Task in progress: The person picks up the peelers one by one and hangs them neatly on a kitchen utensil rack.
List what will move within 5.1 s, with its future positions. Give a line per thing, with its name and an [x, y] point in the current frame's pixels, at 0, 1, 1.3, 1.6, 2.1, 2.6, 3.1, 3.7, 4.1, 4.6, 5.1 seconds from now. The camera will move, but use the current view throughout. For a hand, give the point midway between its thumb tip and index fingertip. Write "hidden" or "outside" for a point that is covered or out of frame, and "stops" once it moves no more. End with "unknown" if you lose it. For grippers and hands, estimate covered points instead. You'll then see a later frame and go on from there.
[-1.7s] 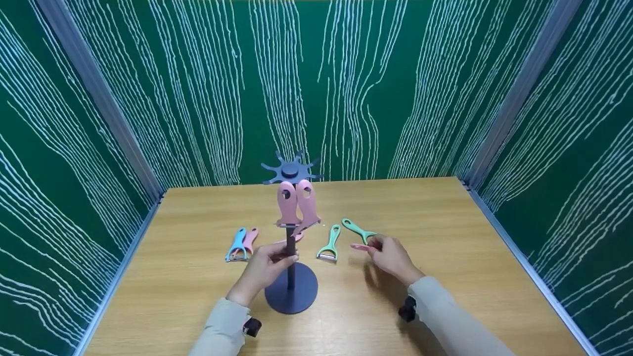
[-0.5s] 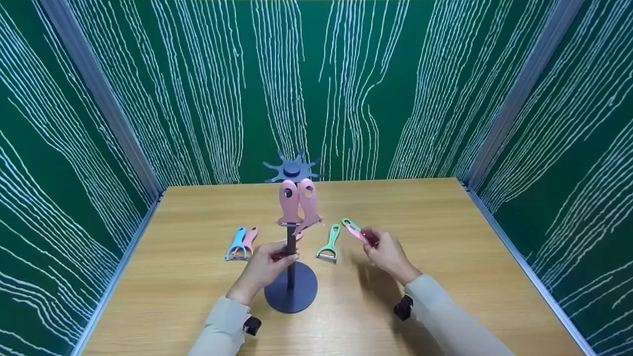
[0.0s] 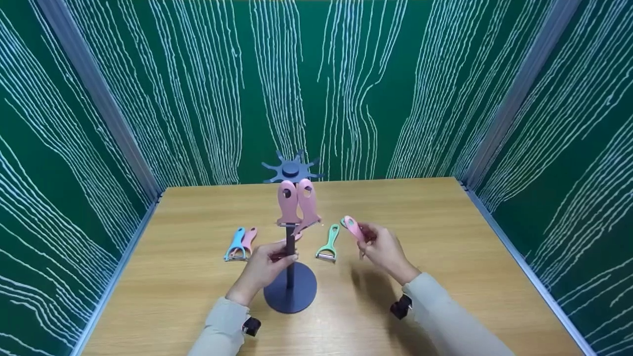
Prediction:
pink peeler: [356, 231] [348, 222] [346, 216] [345, 209] [344, 195] [339, 190] [329, 191] [318, 200] [310, 205] stops
right hand: [370, 233] [358, 220] [356, 214] [357, 207] [356, 195] [351, 187] [340, 188] [327, 199] [322, 205] [337, 200] [358, 194]

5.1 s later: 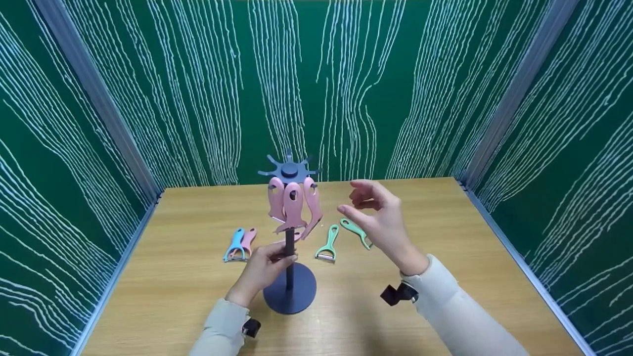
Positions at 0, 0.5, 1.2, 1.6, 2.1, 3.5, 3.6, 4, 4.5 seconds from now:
right hand: [357, 194] [365, 190] [370, 190] [371, 196] [369, 204] [370, 229] [370, 230] [372, 234] [373, 241]

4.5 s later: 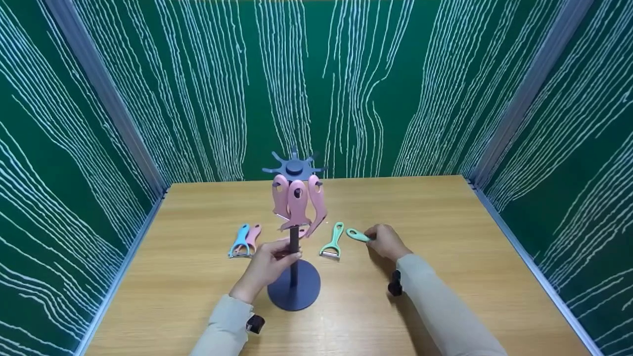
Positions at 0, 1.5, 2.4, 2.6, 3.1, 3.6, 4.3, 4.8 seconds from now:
mint green peeler: [363, 237] [360, 227] [354, 225] [354, 224] [353, 220] [349, 214] [350, 201] [349, 191]
right hand: [378, 239] [374, 228] [369, 227] [367, 226] [365, 222] [361, 215] [362, 202] [363, 193]

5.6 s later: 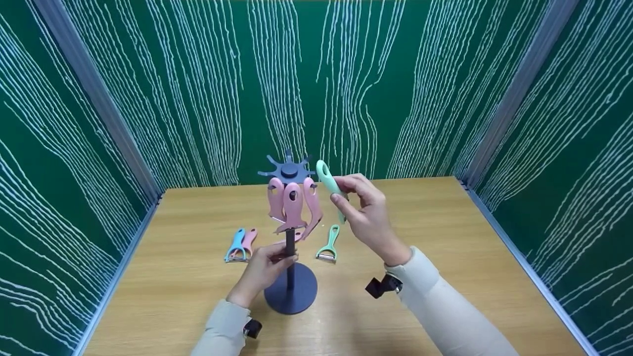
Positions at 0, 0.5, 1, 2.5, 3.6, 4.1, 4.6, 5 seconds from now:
mint green peeler: [331, 185] [324, 194] [312, 208] stops
right hand: [344, 186] [335, 194] [324, 208] [348, 206] [340, 233] [338, 245] [337, 246] [342, 243]

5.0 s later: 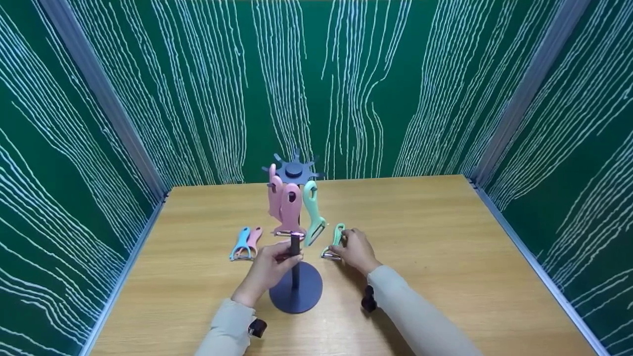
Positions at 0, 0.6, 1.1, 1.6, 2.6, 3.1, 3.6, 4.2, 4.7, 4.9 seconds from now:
mint green peeler: [336, 240] [334, 240] [327, 246] [325, 249] [327, 249] [334, 244] [338, 240] [342, 230] [342, 223] [342, 220]
right hand: [347, 242] [345, 245] [343, 250] [339, 253] [347, 249] [353, 242] [356, 239] [358, 232] [357, 226] [356, 222]

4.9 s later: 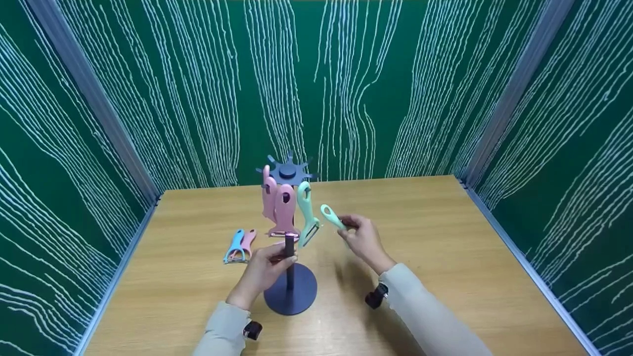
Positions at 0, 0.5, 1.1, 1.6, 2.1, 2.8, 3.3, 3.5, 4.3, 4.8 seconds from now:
mint green peeler: [336, 221] [336, 212] [338, 203] [338, 197] [337, 194] [329, 188] [323, 194] [321, 193] [315, 198] [315, 198]
right hand: [350, 223] [350, 213] [351, 203] [351, 198] [350, 195] [342, 189] [335, 194] [334, 195] [335, 202] [345, 214]

